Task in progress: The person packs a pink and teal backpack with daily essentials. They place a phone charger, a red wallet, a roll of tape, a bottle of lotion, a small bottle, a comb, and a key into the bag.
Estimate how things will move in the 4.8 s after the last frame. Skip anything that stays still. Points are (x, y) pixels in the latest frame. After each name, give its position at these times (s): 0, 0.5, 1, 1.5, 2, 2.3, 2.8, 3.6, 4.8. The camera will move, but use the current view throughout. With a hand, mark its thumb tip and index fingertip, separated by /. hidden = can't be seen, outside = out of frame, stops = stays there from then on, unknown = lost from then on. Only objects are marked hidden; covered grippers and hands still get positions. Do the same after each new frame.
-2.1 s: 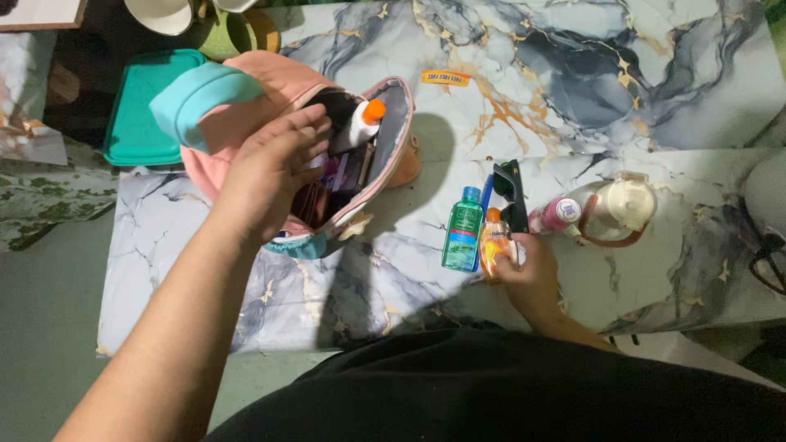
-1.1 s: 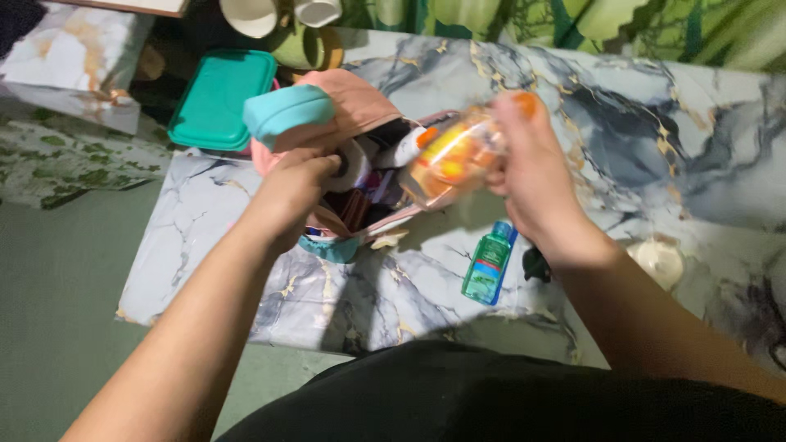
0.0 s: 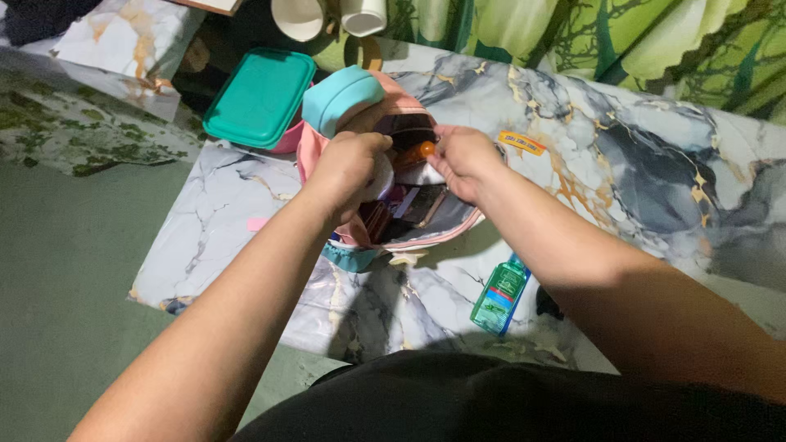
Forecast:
pink and teal backpack: (387, 166) (402, 175) (408, 178) (407, 177) (392, 178) (386, 176) (395, 174) (390, 172) (404, 184)
clear orange bottle with orange cap: (414, 153) (436, 176) stops
green bottle with blue cap: (501, 295) (501, 295) (509, 293) (526, 296) (509, 194) (410, 185) (367, 215) (365, 222) (365, 222)
black sunglasses: (549, 303) (549, 303) (549, 303) (549, 303) (549, 303) (549, 303) (549, 303) (549, 303) (569, 272)
left hand: (385, 138)/(391, 152) (392, 152)/(404, 141) (397, 152)/(392, 123) (391, 157)/(398, 144) (385, 151)/(392, 157) (377, 134)/(392, 150) (378, 129)/(389, 138) (407, 133)/(400, 98) (430, 160)/(431, 132)
right hand: (435, 148)/(429, 130) (565, 230)/(557, 224) (495, 286)/(542, 273) (517, 284)/(540, 276) (574, 151)/(565, 147) (430, 169)/(450, 160) (377, 228)/(371, 208) (458, 238)/(447, 225) (537, 308)/(553, 280)

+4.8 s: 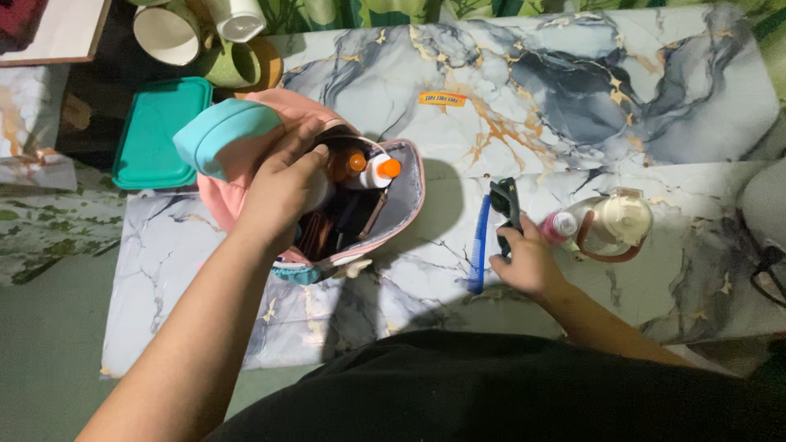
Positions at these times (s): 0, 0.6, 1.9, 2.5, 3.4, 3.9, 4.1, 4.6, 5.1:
pink and teal backpack: (309, 182) (307, 187) (300, 189) (290, 186) (294, 179) (286, 184) (296, 181) stops
black sunglasses: (506, 215) (485, 226) (417, 185) (326, 211) (286, 239) stops
key on green carabiner: hidden (488, 205) (488, 205) (488, 205) (488, 205) (488, 205) (495, 205) (502, 204) (467, 185)
left hand: (323, 151)/(321, 123) (304, 171)/(318, 153) (282, 185)/(294, 153) (261, 198)/(262, 146) (239, 168)/(246, 124) (270, 158)/(271, 107) (273, 171)/(273, 125) stops
right hand: (491, 258)/(499, 226) (479, 259)/(481, 230) (441, 185)/(428, 180) (367, 209)/(352, 182) (394, 229)/(386, 216) (365, 245)/(348, 230) (464, 205)/(465, 176) (492, 234)/(494, 213) (487, 196)/(488, 197)

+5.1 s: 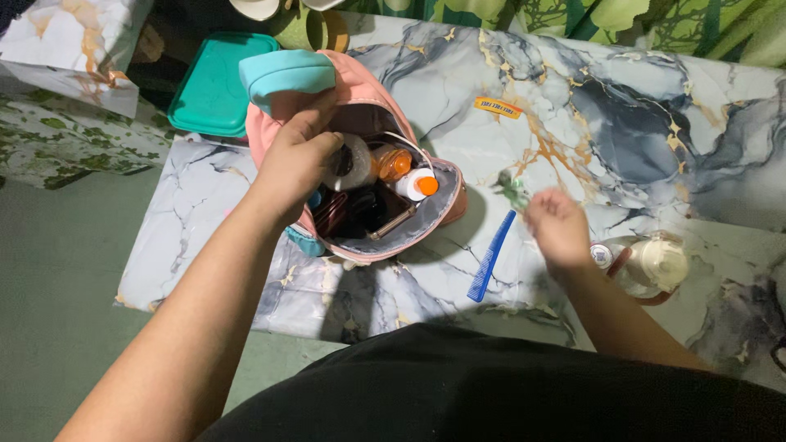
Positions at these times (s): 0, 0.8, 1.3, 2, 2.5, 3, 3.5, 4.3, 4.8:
pink and teal backpack: (351, 157) (347, 168) (364, 180) (368, 185) (359, 168) (331, 135) (327, 137) (360, 148) (355, 152)
key on green carabiner: (512, 193) (382, 137) (393, 159) (419, 201) hidden hidden hidden hidden hidden
left hand: (338, 140)/(339, 96) (374, 160)/(381, 164) (372, 155)/(368, 157) (358, 131)/(371, 141) (339, 94)/(348, 91) (297, 62)/(308, 56) (386, 207)/(374, 186) (421, 255)/(424, 178) (392, 230)/(425, 185)
right hand: (529, 209)/(530, 209) (413, 158)/(409, 146) (421, 168)/(410, 154) (422, 205)/(420, 192) (447, 208)/(459, 162) (435, 173)/(414, 157) (460, 162)/(434, 164) (475, 149)/(422, 156) (503, 180)/(472, 180)

